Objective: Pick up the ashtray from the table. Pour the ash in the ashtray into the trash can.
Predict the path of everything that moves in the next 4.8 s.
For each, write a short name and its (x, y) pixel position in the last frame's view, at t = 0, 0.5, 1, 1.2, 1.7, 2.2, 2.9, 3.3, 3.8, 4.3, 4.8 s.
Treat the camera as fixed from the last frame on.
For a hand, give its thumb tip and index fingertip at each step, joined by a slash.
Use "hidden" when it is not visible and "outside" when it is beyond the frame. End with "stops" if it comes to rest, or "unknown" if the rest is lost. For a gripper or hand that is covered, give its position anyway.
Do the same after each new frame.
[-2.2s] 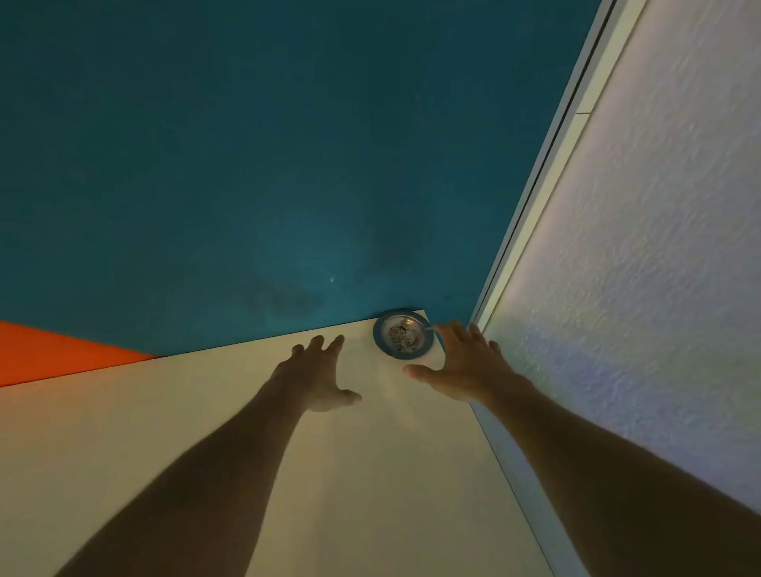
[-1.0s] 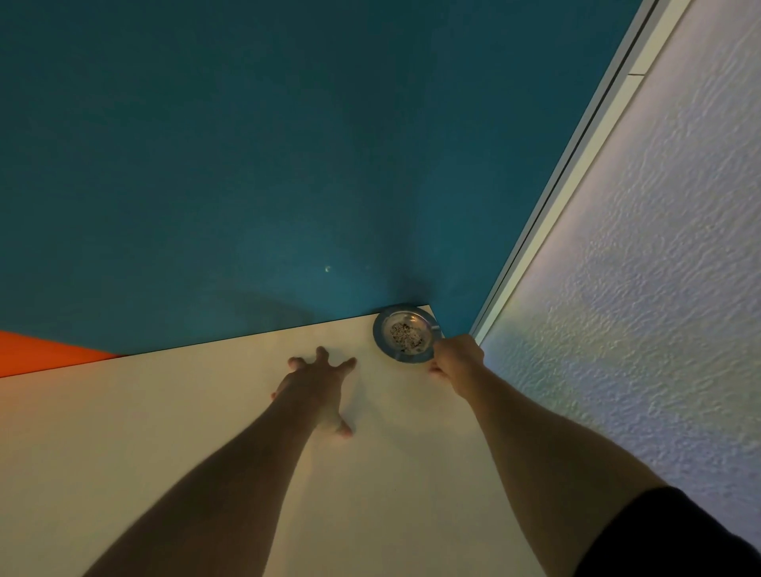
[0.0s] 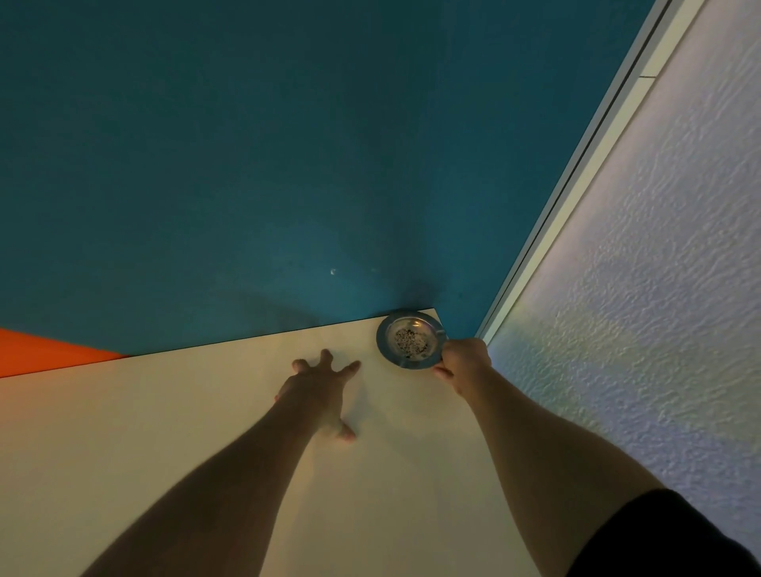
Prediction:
round metal ashtray: (411, 340) (402, 325) (365, 314) (327, 319) outside hidden hidden hidden hidden hidden hidden
left hand: (351, 441)/(356, 360) (342, 320)/(342, 336) (302, 322)/(309, 335) (252, 324)/(256, 343) outside unknown
right hand: (437, 349)/(442, 350) (432, 331)/(434, 329) (417, 317)/(414, 316) (398, 320)/(388, 320) (161, 400)/(122, 406) outside unknown

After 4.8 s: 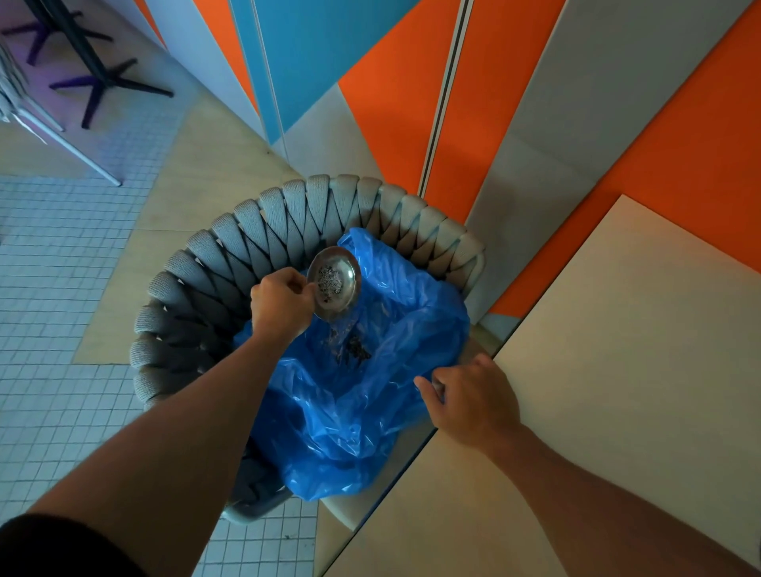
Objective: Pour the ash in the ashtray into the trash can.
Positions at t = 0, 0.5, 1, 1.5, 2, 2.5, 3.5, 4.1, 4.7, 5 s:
round metal ashtray: (333, 283) (333, 283) (332, 283) (335, 287) (339, 287) (347, 289) (355, 291) (352, 292) (351, 288) (352, 284)
left hand: (314, 283)/(310, 290) (315, 282)/(312, 288) (314, 285)/(314, 291) (316, 290)/(316, 297) (320, 290)/(318, 298) (326, 297)/(324, 307) (339, 306)/(341, 302) (338, 310)/(343, 300) (339, 304)/(340, 301) (341, 296)/(337, 303)

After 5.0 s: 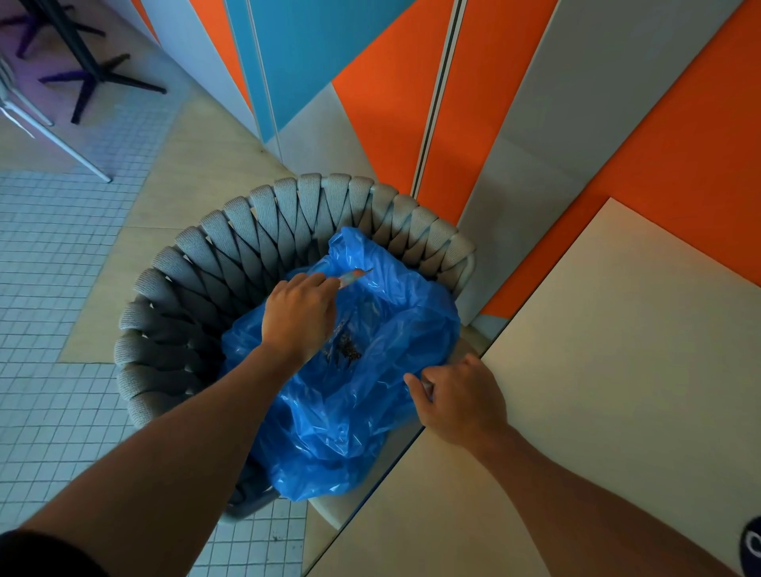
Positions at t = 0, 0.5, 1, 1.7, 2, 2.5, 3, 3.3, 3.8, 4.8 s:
round metal ashtray: (341, 282) (333, 277) (332, 268) (340, 280) (337, 283) (338, 281) (336, 273) (341, 276) (343, 276) (332, 286)
left hand: (330, 293)/(326, 301) (309, 284)/(309, 291) (320, 280)/(316, 286) (327, 298)/(331, 294) (325, 300)/(337, 288) (325, 304)/(329, 295) (323, 303)/(333, 291) (323, 304)/(330, 294) (327, 299)/(332, 292) (303, 299)/(304, 303)

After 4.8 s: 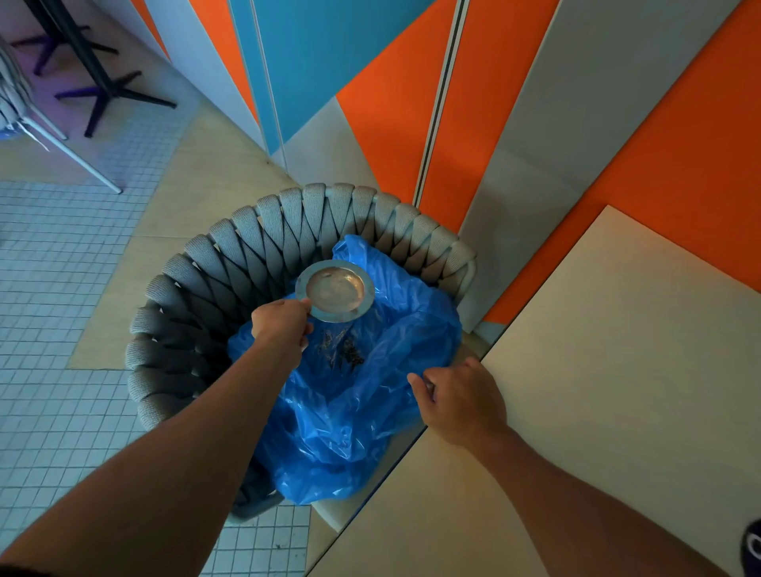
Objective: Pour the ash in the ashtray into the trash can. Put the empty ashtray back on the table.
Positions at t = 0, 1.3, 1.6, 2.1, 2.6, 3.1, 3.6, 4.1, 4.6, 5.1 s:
round metal ashtray: (335, 292) (673, 396) outside outside outside outside outside outside outside outside
left hand: (308, 304)/(309, 307) (611, 382)/(617, 388) (740, 443)/(749, 451) outside outside (749, 543)/(744, 543) (754, 550)/(747, 550) outside/(750, 525) outside outside/(752, 517)
right hand: (412, 372)/(436, 399) (746, 423)/(733, 439) outside outside outside outside outside outside outside outside

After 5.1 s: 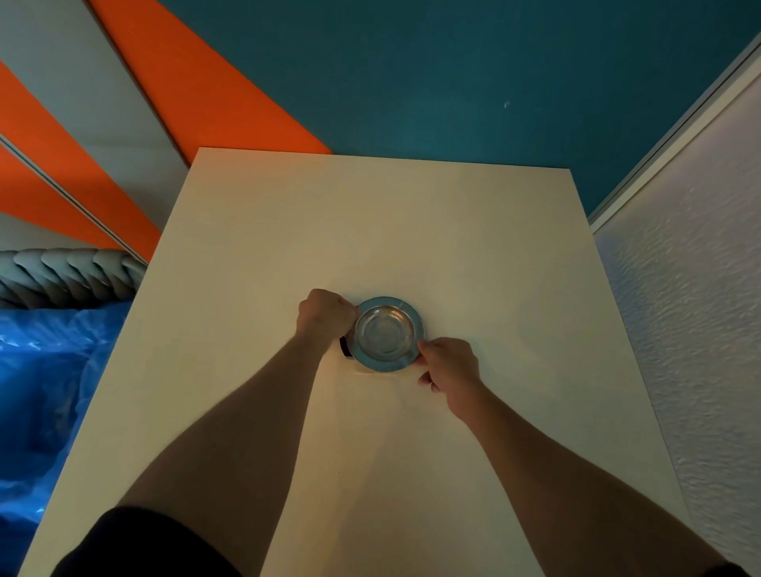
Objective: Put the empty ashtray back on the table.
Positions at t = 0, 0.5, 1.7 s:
left hand: (350, 310)/(349, 314) (340, 326)/(340, 330) (340, 328)/(336, 332)
right hand: (422, 342)/(416, 355) (419, 324)/(417, 336) (415, 320)/(413, 336)

